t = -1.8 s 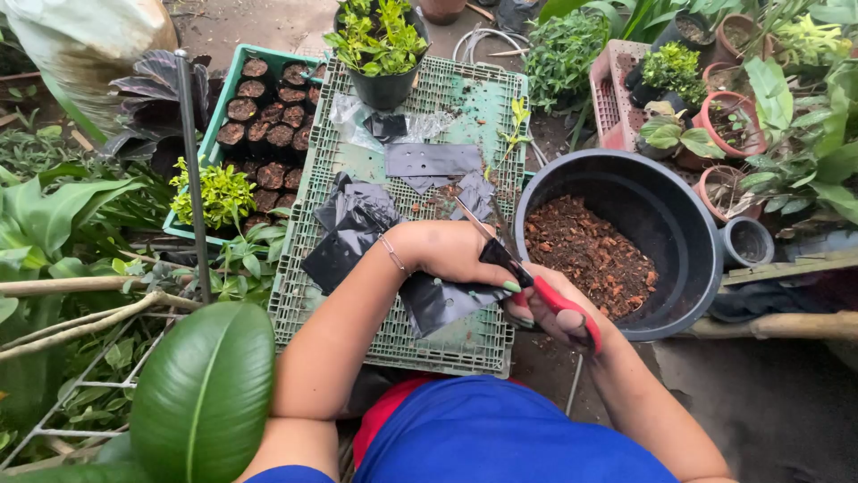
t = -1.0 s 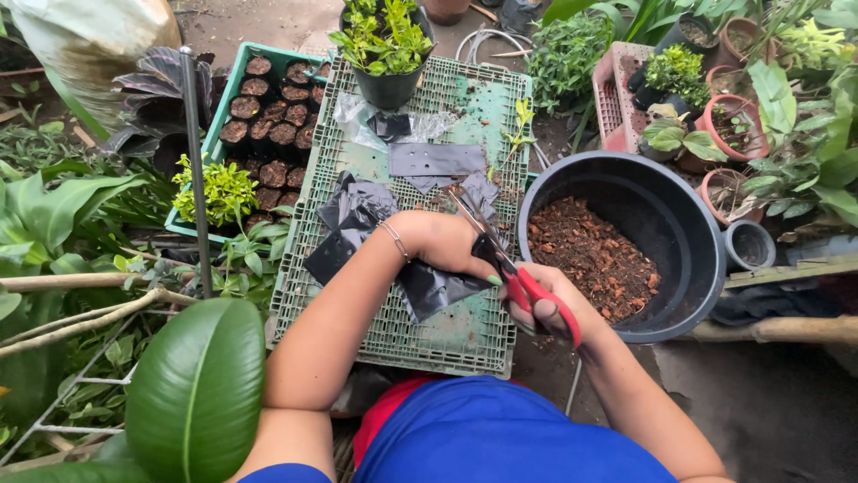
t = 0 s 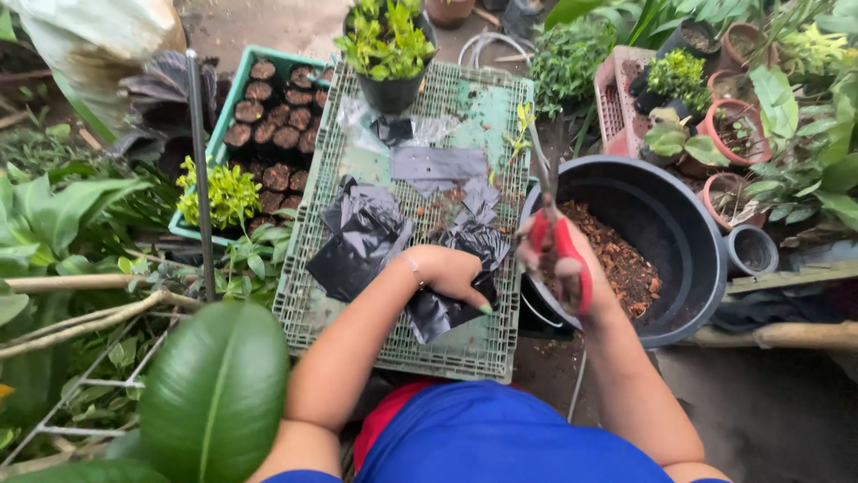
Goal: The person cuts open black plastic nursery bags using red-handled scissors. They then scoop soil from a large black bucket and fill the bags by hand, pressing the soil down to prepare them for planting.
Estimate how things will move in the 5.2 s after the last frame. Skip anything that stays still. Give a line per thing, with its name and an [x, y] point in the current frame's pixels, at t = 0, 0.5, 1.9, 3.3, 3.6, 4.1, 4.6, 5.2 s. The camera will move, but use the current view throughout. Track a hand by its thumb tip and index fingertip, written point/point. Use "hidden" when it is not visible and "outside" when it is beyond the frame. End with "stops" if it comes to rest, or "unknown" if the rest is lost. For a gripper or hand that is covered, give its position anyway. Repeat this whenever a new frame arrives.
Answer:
red-handled scissors: [550, 217] [549, 213] [563, 252] [556, 284] [556, 293] [548, 289] [542, 303] [537, 285]
black plastic nursery bag: [442, 309] [464, 264] hidden hidden hidden hidden hidden hidden
black plastic nursery bag: [440, 165] [440, 165] [458, 119] [478, 262] [477, 281] [475, 294] [470, 313] [469, 311]
left hand: [484, 313]/[461, 291] [489, 240]/[481, 222] [436, 136]/[435, 135] [488, 244]/[487, 236] [503, 259]/[502, 255] [509, 275]/[500, 281] [516, 297]/[472, 298] [517, 292]/[505, 294]
right hand: [566, 263]/[524, 232] [516, 244]/[528, 218] [549, 278]/[553, 244] [616, 314]/[545, 317] [581, 298]/[528, 323] [632, 317]/[528, 329] [600, 337]/[523, 336] [590, 318]/[509, 299]

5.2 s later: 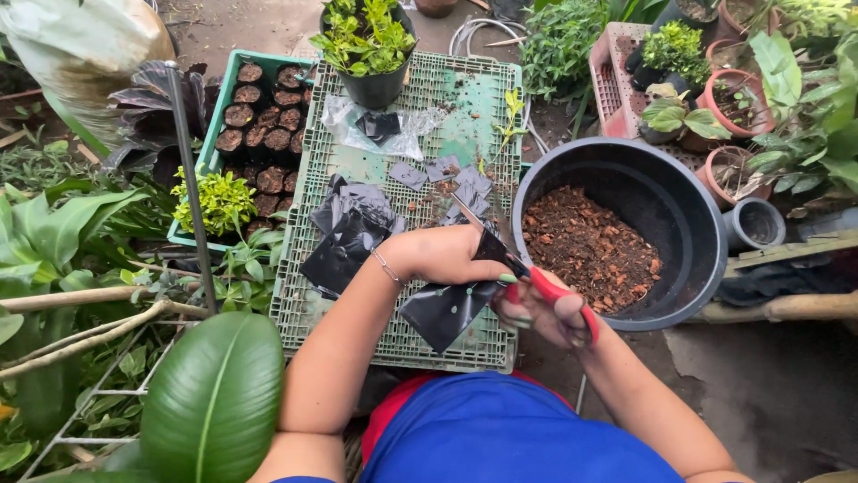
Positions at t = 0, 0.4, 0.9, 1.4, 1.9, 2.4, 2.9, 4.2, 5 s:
red-handled scissors: [524, 272] [518, 274] [507, 274] [503, 262] [524, 224] [456, 309] [445, 306] stops
black plastic nursery bag: [453, 302] [449, 311] [444, 313] [446, 300] [442, 306] [419, 239] [368, 211] hidden hidden
bunch of black plastic offcuts: [463, 217] [463, 217] [463, 217] [463, 217] [463, 217] [463, 217] [432, 235] [465, 178] [377, 183]
left hand: [506, 280]/[495, 283] [502, 287]/[502, 290] [493, 289]/[478, 284] [498, 282]/[496, 276] [482, 305]/[481, 291] [440, 226]/[439, 203] [391, 214]/[376, 176] [406, 247]/[398, 224] [393, 189]/[406, 172]
right hand: [579, 302]/[499, 287] [563, 311]/[483, 268] [553, 309]/[504, 296] [552, 287]/[487, 258] [570, 235]/[504, 231] [481, 343]/[475, 298] [458, 249]/[460, 201] [495, 154]/[494, 138] [403, 191]/[401, 181]

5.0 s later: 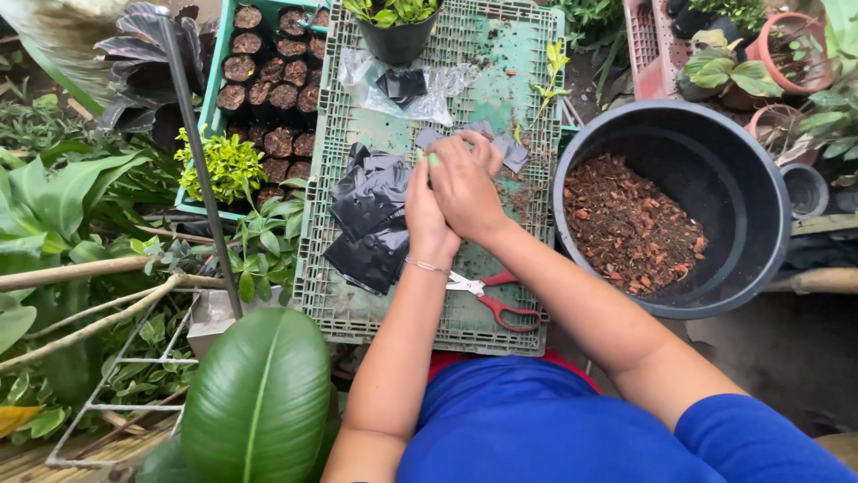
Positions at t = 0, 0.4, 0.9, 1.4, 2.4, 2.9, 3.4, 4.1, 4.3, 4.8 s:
bunch of black plastic offcuts: [436, 172] [393, 189] [365, 184] [417, 181] [374, 187] [366, 191] [360, 186] [410, 191] [456, 176] [464, 154]
clear plastic wrapper: [402, 90] [402, 90] [402, 90] [402, 90] [402, 90] [402, 90] [388, 149] [430, 178] [444, 157] hidden
small black plastic scraps: [402, 85] [409, 96] [435, 94] [426, 181] hidden hidden hidden hidden hidden hidden
small grey plastic scraps: [480, 138] [480, 138] [480, 138] [480, 138] [442, 138] [449, 120] [450, 165] hidden hidden hidden
left hand: [420, 159]/[433, 140] [375, 157]/[382, 169] [341, 161]/[353, 167] [396, 148]/[394, 151] [352, 161]/[352, 164] [344, 164]/[347, 168] [342, 163]/[341, 156] [385, 184]/[401, 179] [416, 178]/[423, 169] [462, 157]/[440, 134]
right hand: [434, 163]/[430, 151] [413, 112]/[419, 88] [430, 93]/[431, 83] [444, 194]/[427, 182] [435, 154]/[451, 132] [460, 127]/[451, 115] [455, 166]/[437, 162] [422, 241]/[422, 196] [435, 194]/[445, 149] [485, 151]/[470, 136]

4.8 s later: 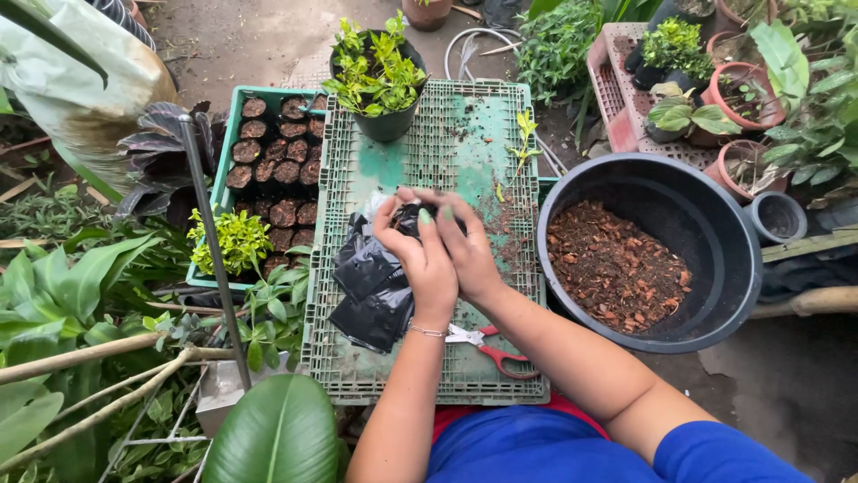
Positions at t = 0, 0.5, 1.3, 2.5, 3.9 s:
bunch of black plastic offcuts: [412, 220] [476, 221] [440, 228] [546, 187] [601, 233]
left hand: [421, 217]/[402, 198] [470, 216]/[424, 175] [398, 218]/[411, 187] [530, 177]/[525, 154] [563, 233]/[545, 206]
right hand: [441, 210]/[428, 198] [457, 207]/[458, 211] [446, 204]/[441, 194] [576, 213]/[536, 171] [663, 273]/[655, 275]

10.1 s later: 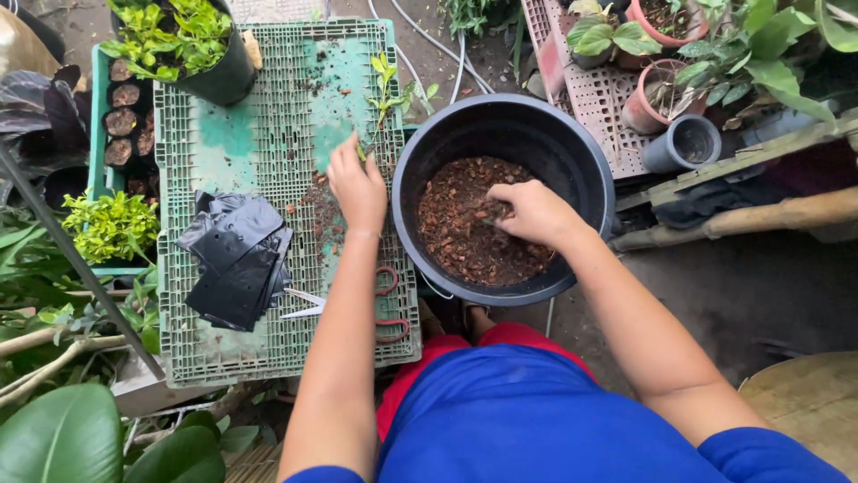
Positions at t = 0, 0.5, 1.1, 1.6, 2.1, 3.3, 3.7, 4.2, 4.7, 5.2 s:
leafy green plant cutting: [385, 90] [385, 90] [386, 90] [342, 57] [318, 67] [326, 55] stops
handful of potting soil: hidden hidden hidden hidden hidden hidden hidden [485, 153] [499, 138] hidden
left hand: [370, 159]/[355, 136] [380, 146]/[374, 138] [386, 126]/[369, 112] [338, 102]/[330, 99] [353, 124]/[351, 116] [458, 220]/[452, 218] [459, 227]/[450, 226] [456, 229]/[448, 228] [457, 238]/[447, 233] [452, 230]/[453, 232]
right hand: [496, 225]/[489, 204] [483, 209]/[491, 200] [470, 190]/[479, 187] [475, 183]/[490, 192] [482, 180]/[494, 182] [494, 251]/[451, 190] [485, 238]/[450, 188] [480, 177]/[478, 148] [475, 146]/[489, 149] [481, 162]/[490, 142]

